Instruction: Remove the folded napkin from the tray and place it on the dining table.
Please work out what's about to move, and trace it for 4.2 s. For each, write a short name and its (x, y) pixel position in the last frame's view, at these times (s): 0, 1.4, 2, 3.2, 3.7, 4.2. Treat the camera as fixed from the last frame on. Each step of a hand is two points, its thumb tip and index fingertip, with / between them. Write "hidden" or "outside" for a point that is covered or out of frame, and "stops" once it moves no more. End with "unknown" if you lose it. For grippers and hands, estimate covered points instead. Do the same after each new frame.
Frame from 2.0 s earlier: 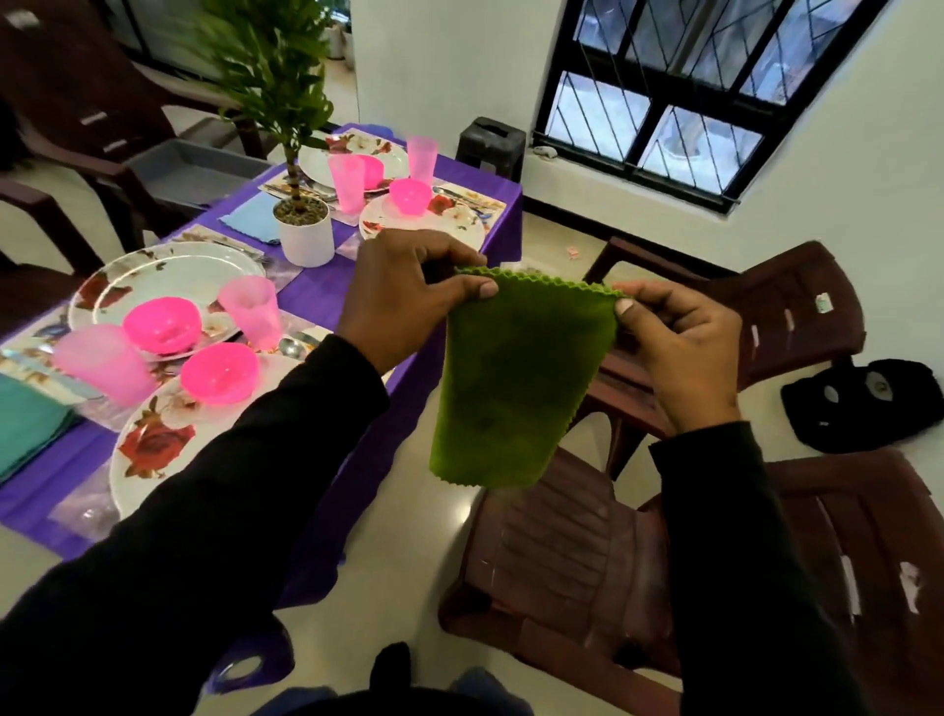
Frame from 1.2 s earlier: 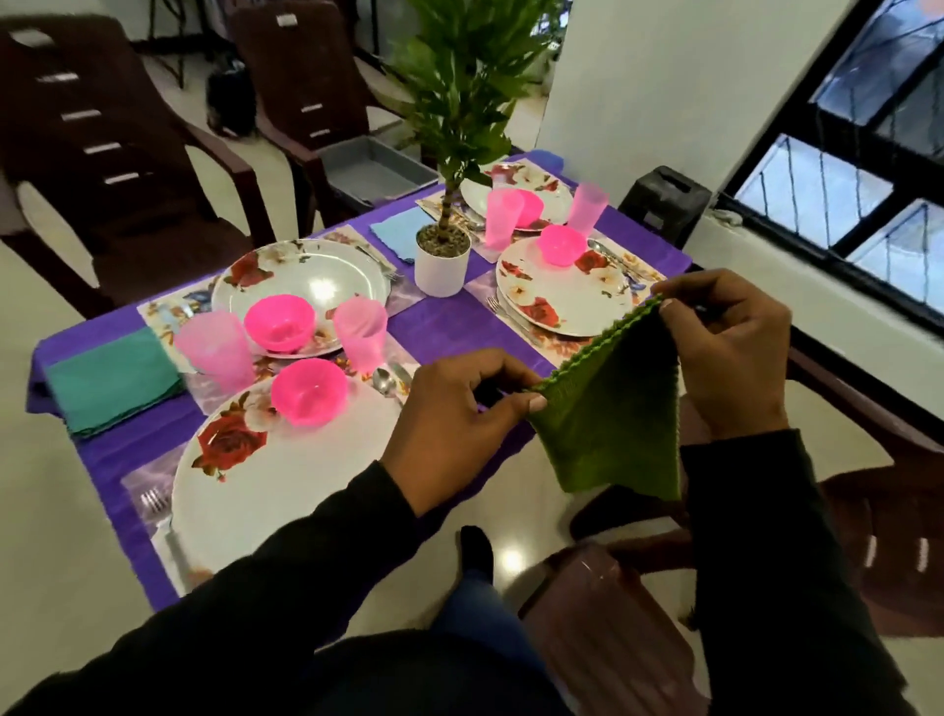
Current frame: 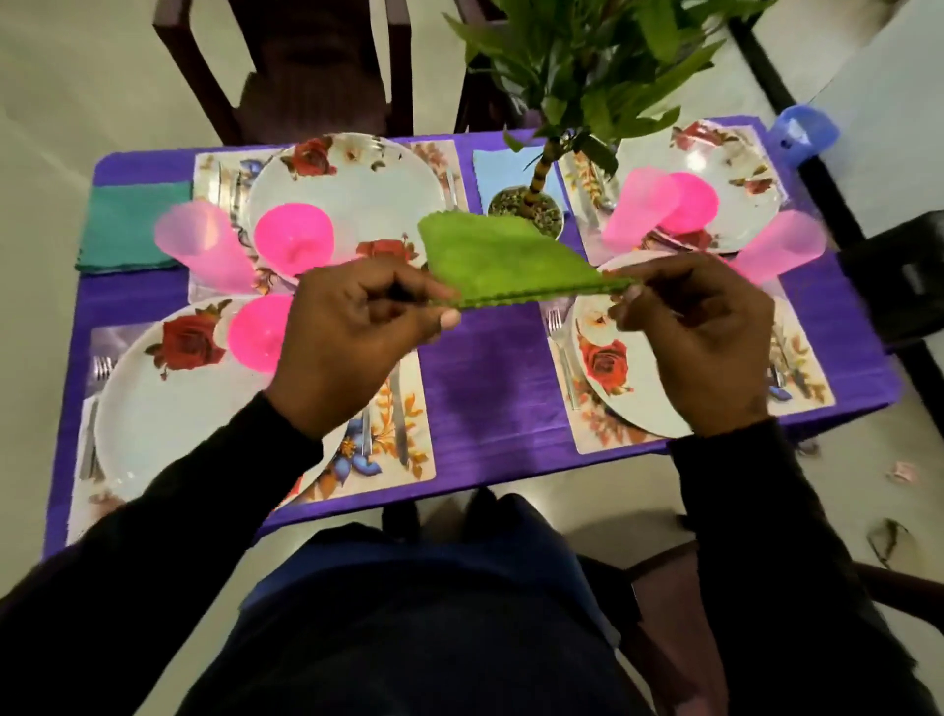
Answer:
green napkin: (509, 263) (482, 344) (476, 338) (482, 363) (484, 365) (494, 357)
left hand: (451, 316)/(447, 296) (423, 328)/(420, 327) (418, 344)/(402, 354) (443, 417)/(433, 424) (439, 417)/(426, 426) (461, 399)/(446, 405)
right hand: (634, 286)/(629, 276) (515, 315)/(511, 313) (504, 314)/(508, 304) (540, 404)/(532, 380) (528, 405)/(525, 378) (521, 410)/(514, 382)

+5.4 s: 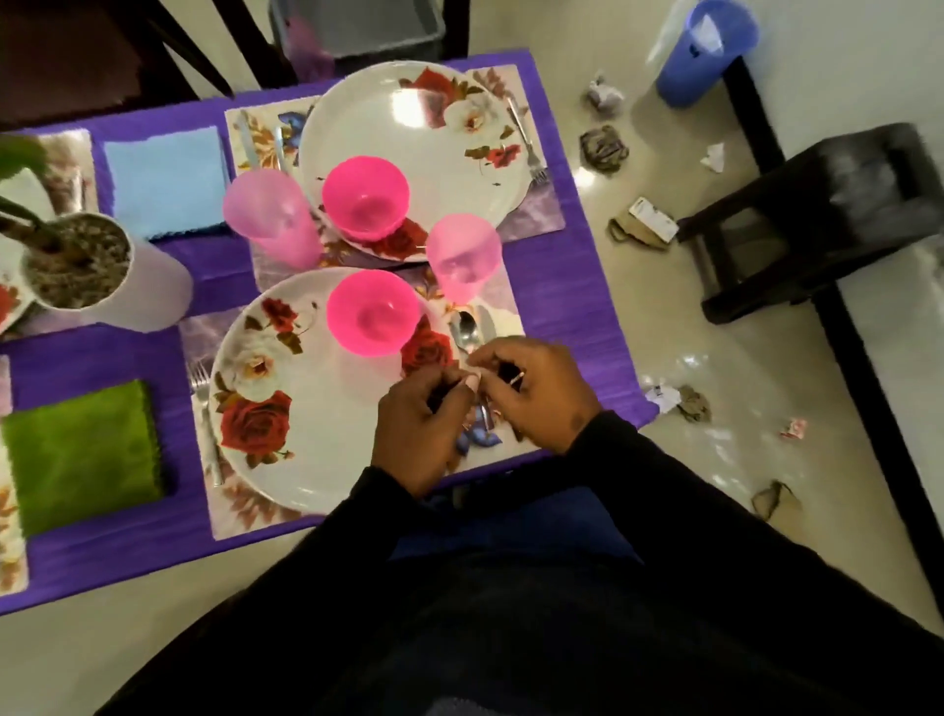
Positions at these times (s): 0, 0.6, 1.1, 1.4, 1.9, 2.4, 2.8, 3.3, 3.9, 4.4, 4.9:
pink-purple napkin: (307, 47) (307, 47) (307, 47) (307, 47) (307, 47) (307, 47) (307, 47) (307, 47) (307, 30) (309, 33) outside
left hand: (467, 378)/(475, 393) (752, 274)/(759, 277) (847, 191)/(844, 195) (811, 82)/(808, 90) outside outside outside (318, 48)/(329, 58) (327, 45)/(342, 70) (309, 17)/(306, 19) outside
right hand: (482, 372)/(470, 366) (782, 271)/(767, 259) (860, 173)/(846, 168) (826, 54)/(814, 52) outside outside outside (309, 33)/(312, 21) outside outside outside

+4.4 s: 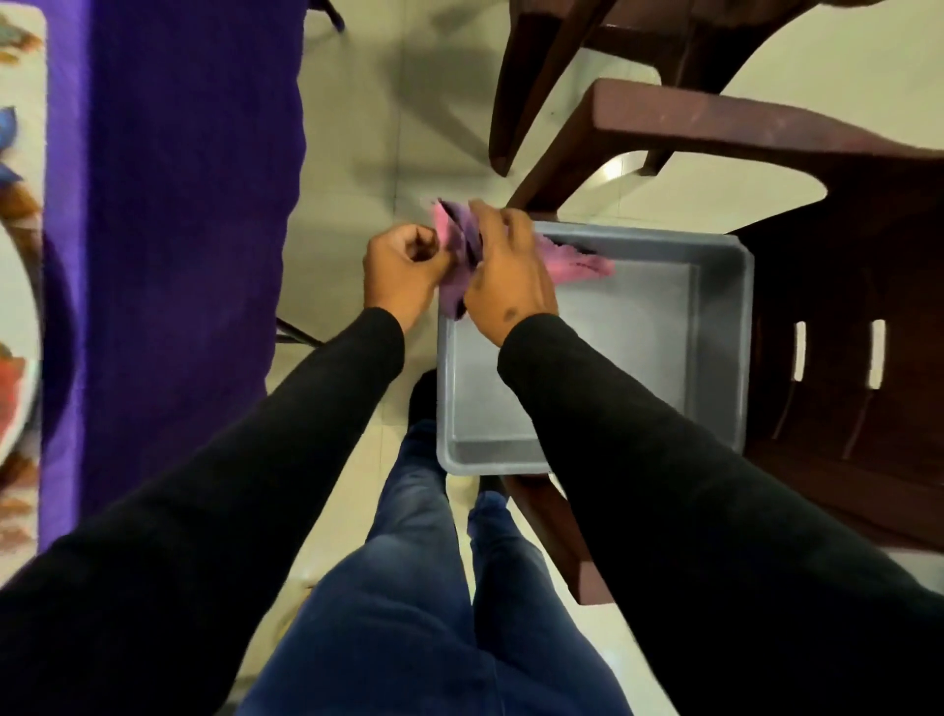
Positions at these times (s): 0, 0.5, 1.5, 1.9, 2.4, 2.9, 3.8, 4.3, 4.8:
pink-purple napkin: (475, 258) (380, 366) hidden hidden hidden hidden hidden hidden hidden
left hand: (449, 257)/(448, 252) (331, 415)/(336, 414) unknown
right hand: (463, 275)/(469, 212) (324, 423)/(342, 422) unknown

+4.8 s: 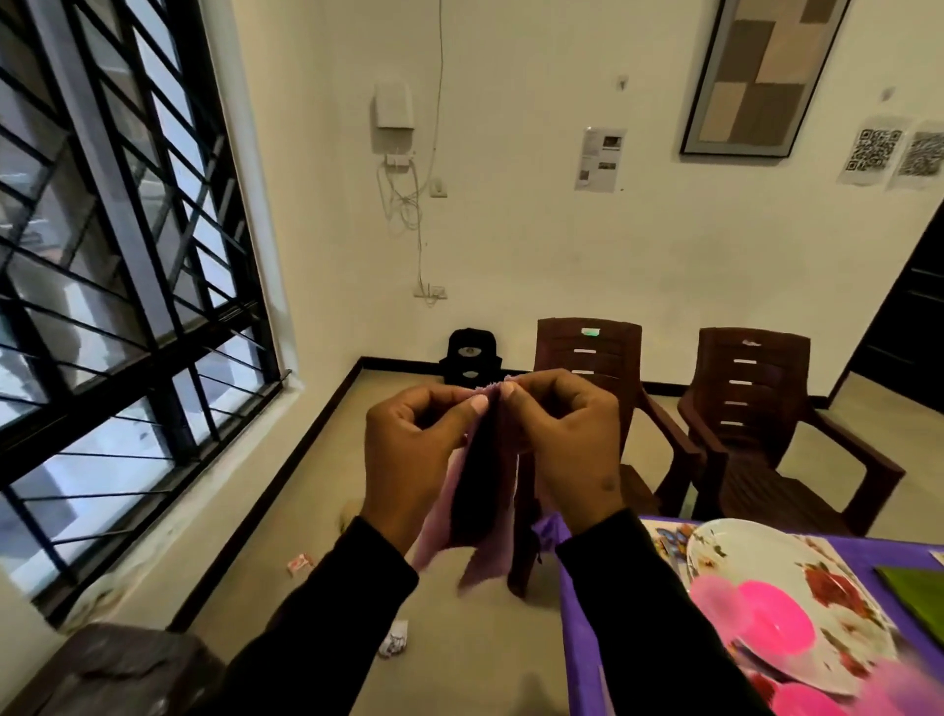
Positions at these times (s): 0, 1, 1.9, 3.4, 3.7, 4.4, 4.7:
pink-purple napkin: (475, 487) (479, 514) (485, 391) (622, 390) (612, 462) (607, 565) (612, 549)
left hand: (477, 401)/(477, 391) (436, 418)/(448, 415) (461, 364)/(460, 356) (659, 375)/(667, 379) (663, 483)/(663, 485) (670, 605)/(669, 616) (659, 585)/(656, 588)
right hand: (509, 386)/(508, 384) (462, 411)/(455, 408) (532, 374)/(529, 369) (596, 421)/(600, 414) (580, 497)/(583, 488) (584, 638)/(589, 630) (576, 611)/(580, 609)

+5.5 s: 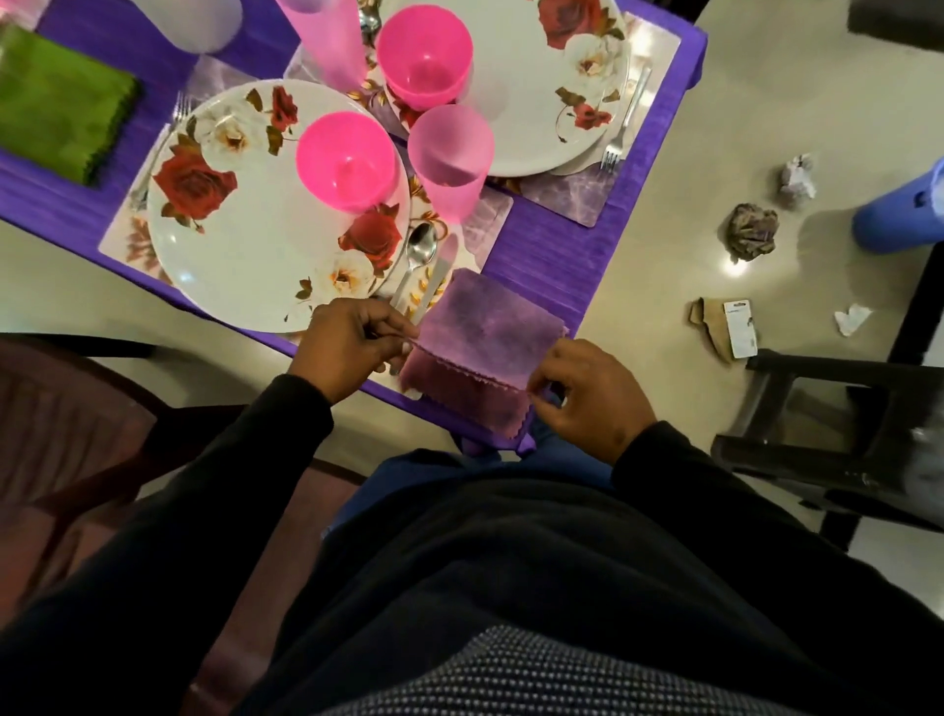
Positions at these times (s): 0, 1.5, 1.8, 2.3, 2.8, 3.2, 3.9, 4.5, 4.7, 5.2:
pink-purple napkin: (481, 351) (481, 354) (478, 360) (491, 335) (495, 331) (497, 322) (501, 319) (497, 322) (497, 326) (506, 321)
left hand: (405, 345)/(413, 336) (405, 375)/(400, 373) (468, 305)/(437, 303) (457, 273)/(447, 270) (477, 273)/(444, 285) (484, 269)/(476, 264) (447, 321)/(425, 331) (436, 330)/(420, 337) (436, 341)/(421, 343) (417, 317)/(406, 322)
right hand: (533, 396)/(533, 394) (491, 431)/(499, 420) (526, 329)/(540, 308) (552, 305)/(550, 302) (548, 308)/(553, 305) (551, 309)/(553, 305) (554, 292)/(561, 288) (558, 304)/(560, 289) (561, 306)/(560, 292) (562, 282)/(574, 265)

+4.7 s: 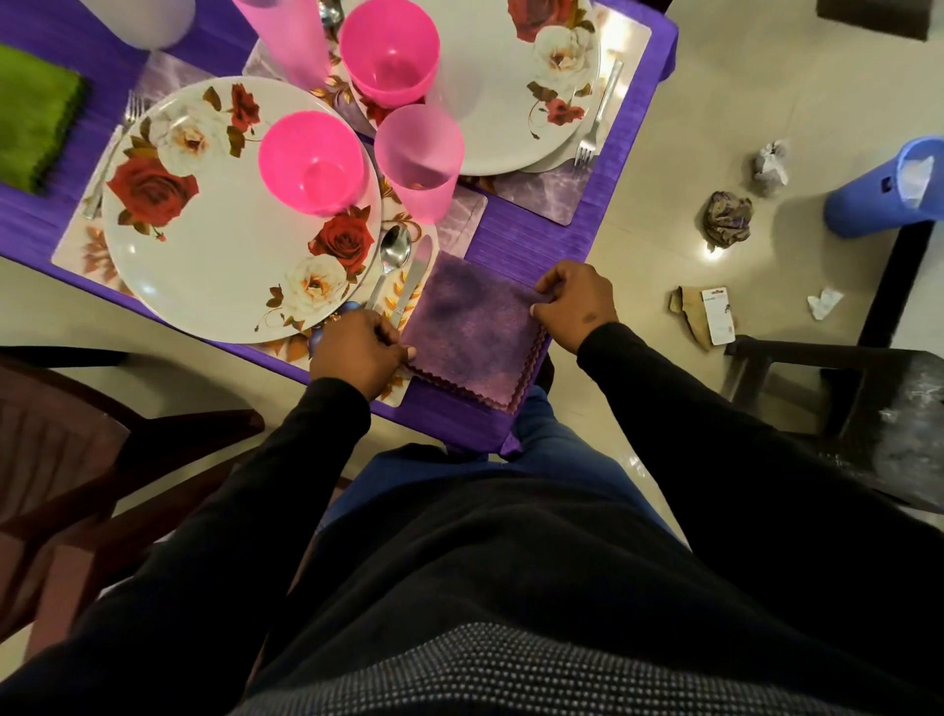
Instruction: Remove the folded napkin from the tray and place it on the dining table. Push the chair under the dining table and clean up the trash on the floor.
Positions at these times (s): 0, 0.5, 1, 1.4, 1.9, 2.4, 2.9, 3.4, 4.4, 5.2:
left hand: (414, 347)/(398, 349) (393, 323)/(382, 329) (470, 262)/(466, 270) (559, 228)/(557, 232) (893, 84)/(893, 85) outside outside outside outside outside
right hand: (539, 307)/(538, 292) (539, 282)/(551, 265) (509, 259)/(514, 248) (612, 184)/(612, 183) outside outside outside outside outside outside

